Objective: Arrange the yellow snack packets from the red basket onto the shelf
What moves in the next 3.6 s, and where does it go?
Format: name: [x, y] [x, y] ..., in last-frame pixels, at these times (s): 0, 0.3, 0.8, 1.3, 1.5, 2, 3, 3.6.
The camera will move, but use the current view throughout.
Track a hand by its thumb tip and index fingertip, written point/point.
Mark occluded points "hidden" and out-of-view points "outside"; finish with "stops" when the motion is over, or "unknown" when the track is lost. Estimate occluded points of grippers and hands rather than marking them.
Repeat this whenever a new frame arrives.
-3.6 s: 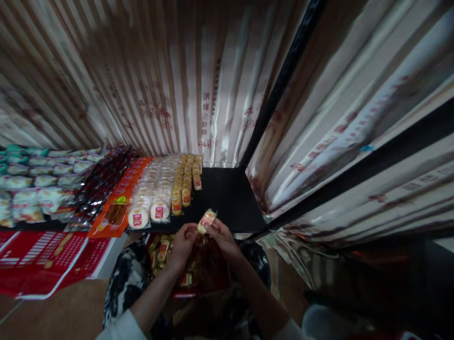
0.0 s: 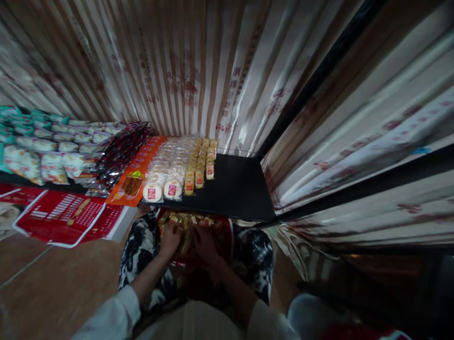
yellow snack packet with red label: hidden hidden hidden [200, 231] [207, 229] [215, 192] [210, 176] [209, 175]
left hand: [177, 231]/[180, 226] [171, 230]/[171, 223] [174, 236]/[182, 222] [194, 240]/[205, 230] [197, 229]/[204, 215] [210, 206]/[209, 192] [212, 190]/[210, 181] [214, 199]/[213, 187]
right hand: [194, 235]/[189, 225] [184, 230]/[179, 222] [190, 219]/[188, 217] [206, 234]/[201, 226] [210, 231]/[205, 222] [215, 195]/[217, 190] [212, 180]/[213, 173] [215, 183]/[215, 176]

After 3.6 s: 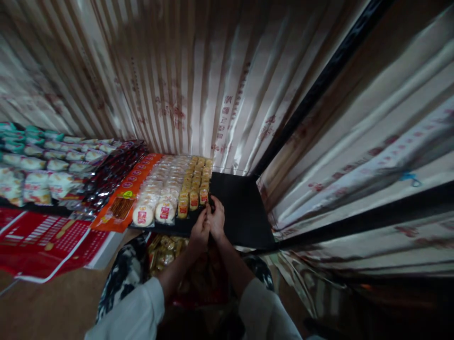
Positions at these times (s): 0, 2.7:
left hand: [208, 224]/[208, 209] [196, 261]/[191, 256]
right hand: [209, 205]/[210, 197] [208, 248]/[208, 239]

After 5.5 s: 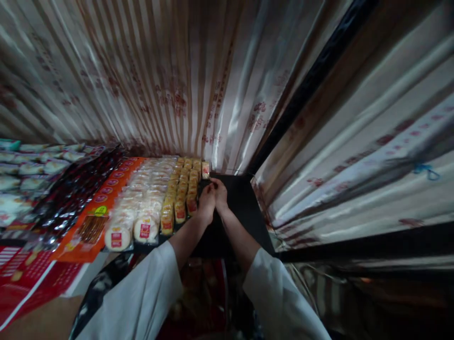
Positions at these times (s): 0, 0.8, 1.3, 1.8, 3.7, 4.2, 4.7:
yellow snack packet with red label: hidden hidden hidden [197, 283] [207, 172] [206, 172] [204, 176]
left hand: [215, 190]/[216, 188] [197, 301]/[202, 302] [198, 320]/[200, 324] [196, 307]/[194, 297] unknown
right hand: [212, 185]/[210, 181] [206, 277]/[201, 272] [206, 277]/[202, 266] [202, 284]/[200, 266] [209, 178]/[210, 174] [208, 178]/[210, 172] [215, 203]/[215, 198]

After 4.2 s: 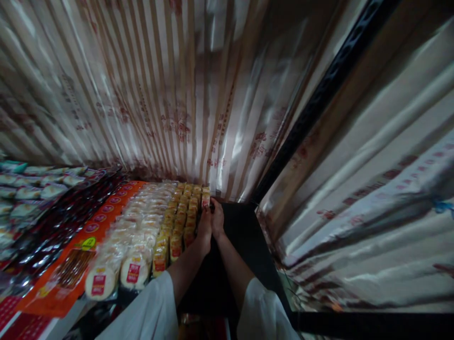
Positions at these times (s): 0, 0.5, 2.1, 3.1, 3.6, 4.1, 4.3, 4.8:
yellow snack packet with red label: hidden hidden hidden hidden hidden outside outside [194, 305]
left hand: [208, 213]/[209, 209] [219, 264]/[213, 246] [164, 319]/[165, 304] outside outside/[158, 337] outside/[170, 328] outside/[178, 320] [193, 321]/[186, 308]
right hand: [207, 206]/[209, 199] [215, 239]/[215, 231] [175, 334]/[175, 325] outside outside outside outside [207, 323]/[210, 295]

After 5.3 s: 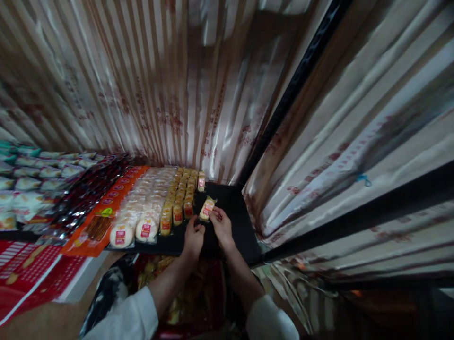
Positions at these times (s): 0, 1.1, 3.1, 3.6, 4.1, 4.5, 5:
yellow snack packet with red label: [207, 209] [201, 187] stops
yellow snack packet with red label: hidden hidden hidden hidden [179, 275] [197, 257] [206, 214]
right hand: [209, 212]/[211, 208] [203, 190]/[203, 184] [179, 276]/[173, 260] [186, 275]/[181, 268] [184, 281]/[187, 272] [195, 266]/[196, 258] [207, 218]/[207, 213]

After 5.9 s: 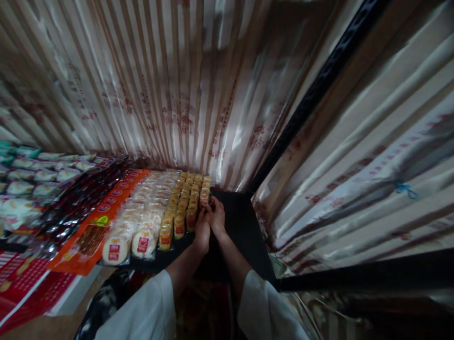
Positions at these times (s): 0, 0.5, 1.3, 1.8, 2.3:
left hand: [208, 215]/[206, 207] [207, 223]/[207, 215] [181, 306]/[184, 305] unknown
right hand: [207, 205]/[209, 198] [208, 214]/[209, 207] [192, 295]/[186, 286] [194, 278]/[188, 276] [185, 290]/[184, 276]

